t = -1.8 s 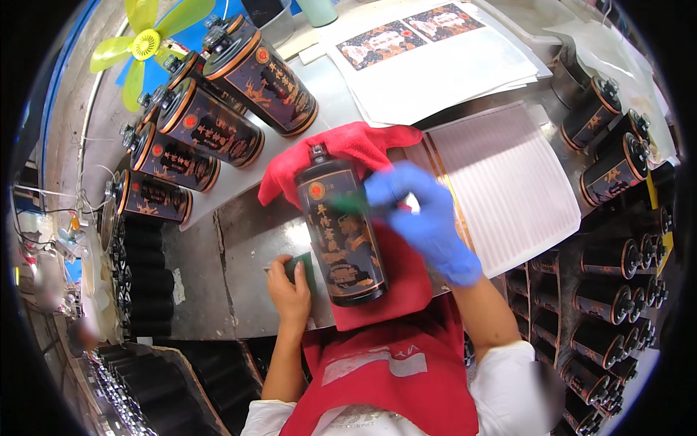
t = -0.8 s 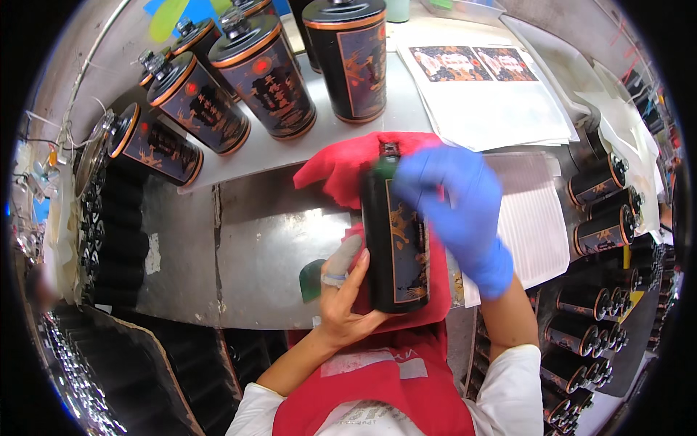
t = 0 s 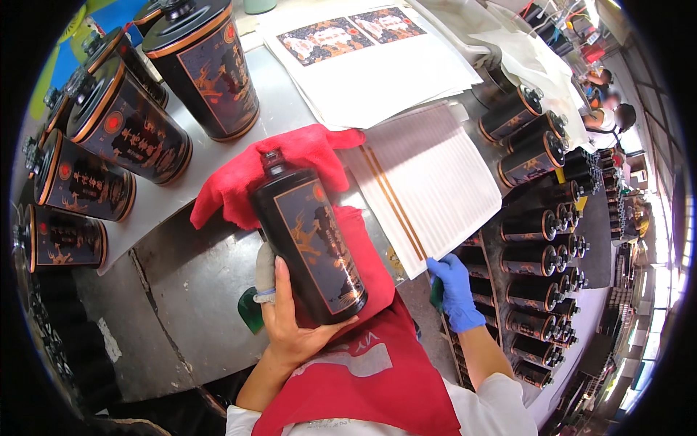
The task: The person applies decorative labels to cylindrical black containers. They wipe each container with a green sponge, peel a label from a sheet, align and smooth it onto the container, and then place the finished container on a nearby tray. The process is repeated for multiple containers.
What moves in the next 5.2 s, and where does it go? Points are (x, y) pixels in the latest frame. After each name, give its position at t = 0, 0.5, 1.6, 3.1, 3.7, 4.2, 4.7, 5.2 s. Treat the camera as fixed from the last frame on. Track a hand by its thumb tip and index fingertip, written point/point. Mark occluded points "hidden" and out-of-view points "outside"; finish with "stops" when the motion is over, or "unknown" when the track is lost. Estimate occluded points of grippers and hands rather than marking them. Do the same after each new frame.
black bottle with decorative label: (309, 244) (308, 245) (308, 245) (308, 245) (307, 244) (307, 244) (306, 220) (312, 245)
green scraper pad: (437, 292) (505, 330) (477, 184) (470, 173) (466, 176) (462, 175) (456, 174) (447, 175)
thin gold strip: (396, 203) (428, 257) (346, 178) (364, 183) (350, 180) (343, 175) (345, 175) (326, 185)
left hand: (351, 317)/(276, 260) (343, 343)/(271, 272) (254, 211)/(252, 204) (246, 218)/(225, 201) (257, 192)/(219, 184) (263, 215)/(220, 195) (340, 236)/(278, 188) (371, 314)/(270, 240)
right hand: (429, 261)/(433, 255) (483, 286)/(459, 286) (436, 144)/(439, 148) (440, 142)/(442, 141) (436, 144)/(434, 142) (426, 140)/(428, 141) (419, 139)/(423, 144) (403, 145)/(408, 149)

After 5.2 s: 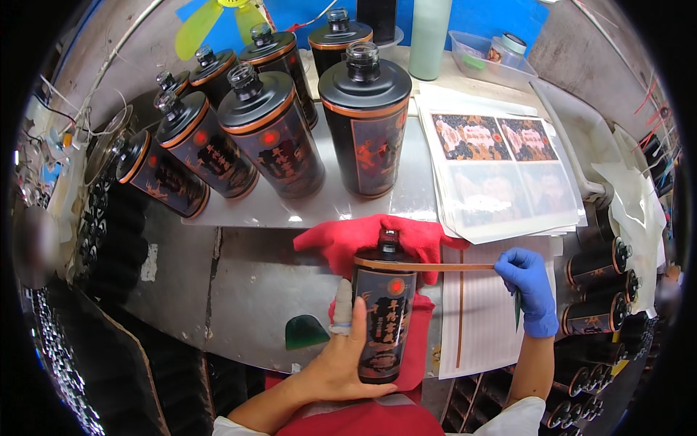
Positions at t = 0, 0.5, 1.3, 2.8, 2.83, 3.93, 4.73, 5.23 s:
black bottle with decorative label: (383, 314) (382, 309) (383, 313) (382, 310) (381, 311) (379, 312) (374, 303) (371, 304)
green scraper pad: (518, 308) (498, 312) (453, 319) (464, 316) (466, 312) (434, 283) (412, 269) (415, 270)
thin gold strip: (419, 267) (408, 271) (388, 270) (388, 267) (387, 267) (386, 258) (369, 253) (368, 255)
left hand: (394, 389)/(356, 296) (380, 371)/(399, 350) (389, 390)/(387, 351) (359, 354)/(346, 297) (353, 329)/(335, 278) (374, 385)/(342, 307) (398, 375)/(415, 355) (383, 380)/(394, 350)
right hand: (497, 267)/(500, 272) (473, 271)/(475, 275) (416, 269)/(420, 273) (448, 257)/(444, 267) (456, 251)/(447, 266) (437, 272)/(445, 253) (412, 267)/(426, 237) (419, 265)/(433, 239)

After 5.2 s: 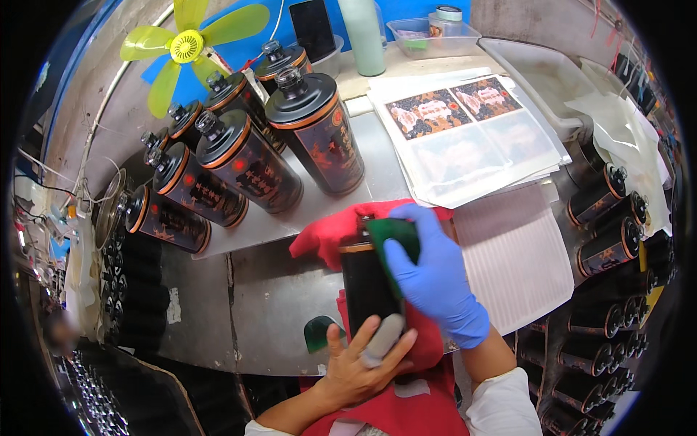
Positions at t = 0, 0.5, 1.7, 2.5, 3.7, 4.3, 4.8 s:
green scraper pad: (392, 246) (414, 255) (435, 263) (474, 373) (520, 391) (527, 360) (527, 356)
thin gold strip: (357, 247) (366, 247) (380, 243) (371, 233) stops
thin gold strip: (457, 298) (457, 298) (457, 298) (457, 298) (420, 373) (436, 347) (434, 349)
left hand: (402, 364)/(401, 330) (362, 347)/(318, 279) (377, 340)/(339, 254) (340, 350)/(327, 303) (349, 381)/(351, 379) (365, 359)/(362, 357) (366, 358)/(358, 352)
right hand: (394, 241)/(400, 214) (413, 243)/(419, 220) (440, 249)/(439, 232) (479, 338)/(481, 333) (504, 364)/(508, 360) (512, 328)/(516, 331) (511, 327)/(515, 328)

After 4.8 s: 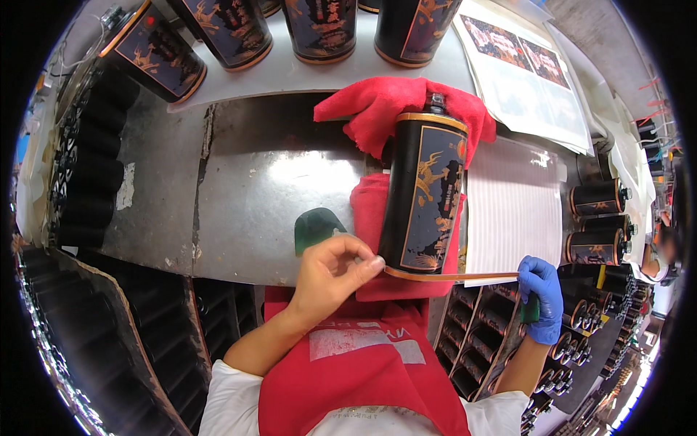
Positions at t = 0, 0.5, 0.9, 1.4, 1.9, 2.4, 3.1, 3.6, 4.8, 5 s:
black bottle with decorative label: (424, 192) (424, 192) (425, 191) (411, 190) (400, 190) (412, 192) (414, 193) (418, 193) (426, 193) (421, 191)
green scraper pad: (529, 310) (524, 303) (522, 292) (499, 303) (476, 310) (470, 309) (466, 313) hidden (479, 285) (472, 287)
thin gold strip: (432, 118) (432, 118) (432, 118) (422, 117) (412, 115) (421, 118) (424, 118) (427, 119) (431, 114) (427, 111)
thin gold strip: (449, 277) (448, 276) (435, 272) (411, 276) (400, 278) (402, 279) (403, 280) (407, 278) (412, 269) (405, 268)
left hand: (381, 271)/(372, 262) (386, 274)/(367, 262) (420, 288)/(411, 239) (403, 287)/(372, 202) (392, 286)/(364, 205) (413, 280)/(412, 203) (420, 272)/(431, 198) (411, 288)/(384, 197) (432, 280)/(403, 187) (428, 270)/(399, 186)
right hand: (521, 275)/(522, 278) (513, 270)/(513, 274) (505, 264)/(507, 266) (473, 273)/(476, 270) (447, 275)/(450, 275) (438, 272)/(441, 272) (434, 278)/(439, 277) (441, 267)/(443, 267) (483, 278)/(482, 252) (476, 282)/(477, 253)

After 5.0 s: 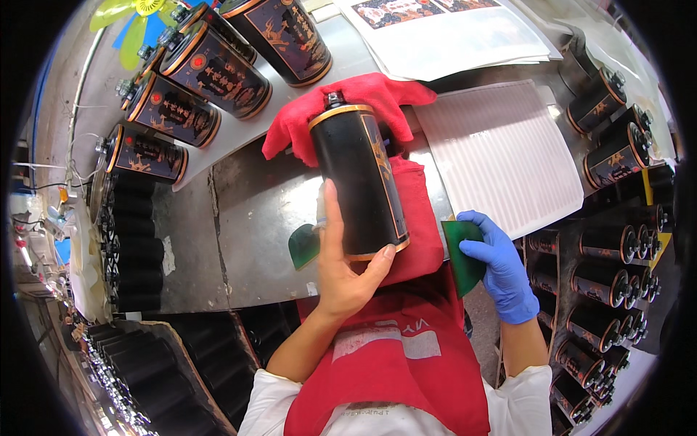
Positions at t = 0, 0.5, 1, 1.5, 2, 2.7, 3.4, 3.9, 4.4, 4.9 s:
black bottle with decorative label: (358, 180) (359, 179) (349, 184) (350, 186) (351, 181) (352, 184) (354, 183) (362, 186) (150, 239) (166, 177)
green scraper pad: (464, 254) (451, 252) (426, 263) (425, 262) (420, 267) (422, 262) (452, 222) (399, 100) (146, 231) (159, 171)
thin gold strip: (341, 110) (343, 109) (337, 116) (338, 119) (342, 116) (339, 116) (344, 120) (343, 123) (132, 244) (125, 207)
thin gold strip: (377, 254) (378, 253) (367, 262) (370, 265) (379, 258) (369, 264) (370, 260) (365, 262) (155, 285) (174, 203)
left hand: (389, 250)/(329, 184) (397, 263)/(333, 186) (368, 269)/(319, 209) (367, 256)/(318, 204) (373, 247)/(372, 200) (369, 259)/(327, 202) (375, 260)/(327, 201) (379, 253)/(321, 195) (210, 267)/(167, 261) (122, 234)/(106, 248)
right hand: (464, 247)/(460, 218) (443, 246)/(450, 221) (429, 252)/(435, 227) (424, 255)/(429, 231) (417, 259)/(423, 232) (424, 251)/(429, 227) (447, 193)/(445, 188) (339, 96)/(357, 95) (118, 218)/(124, 203) (142, 163)/(145, 159)

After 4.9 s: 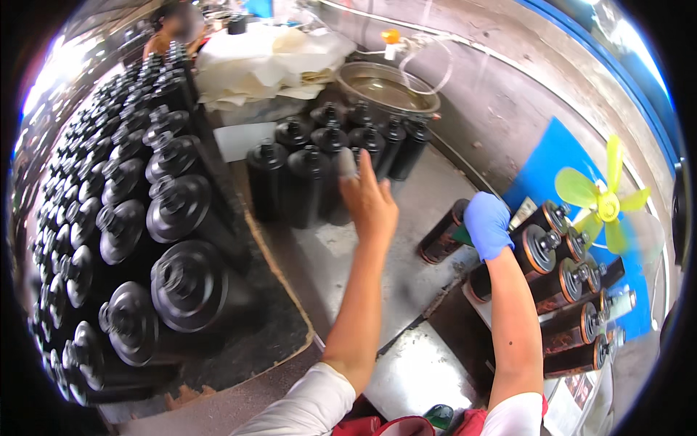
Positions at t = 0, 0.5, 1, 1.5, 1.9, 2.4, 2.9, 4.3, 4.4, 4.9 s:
black bottle with decorative label: (446, 232) (498, 253) hidden hidden hidden hidden hidden hidden hidden hidden
black bottle: (365, 161) (375, 216) outside (522, 435) (499, 435) (509, 431) (520, 435) (503, 430) stops
green scraper pad: (463, 234) (541, 363) (565, 429) (569, 418) (577, 417) outside hidden outside outside outside
thin gold strip: (497, 285) (500, 241) hidden hidden hidden hidden hidden hidden hidden hidden
dark decorative label with gold print: (584, 387) (584, 387) (584, 387) (579, 392) (587, 395) outside outside (484, 429) (486, 429) (499, 431)
left hand: (385, 183)/(362, 153) (369, 196)/(372, 186) (510, 423)/(507, 399) (511, 428)/(528, 396) outside/(502, 415) (509, 432)/(516, 406) outside/(509, 426) (509, 416)/(517, 389) (508, 431)/(507, 401) outside/(523, 418)
right hand: (470, 208)/(473, 211) (440, 308)/(443, 303) (581, 410)/(583, 413) (583, 400)/(579, 406) (595, 400)/(596, 398) outside outside (514, 428)/(507, 417) (510, 433)/(505, 420) outside/(502, 424)

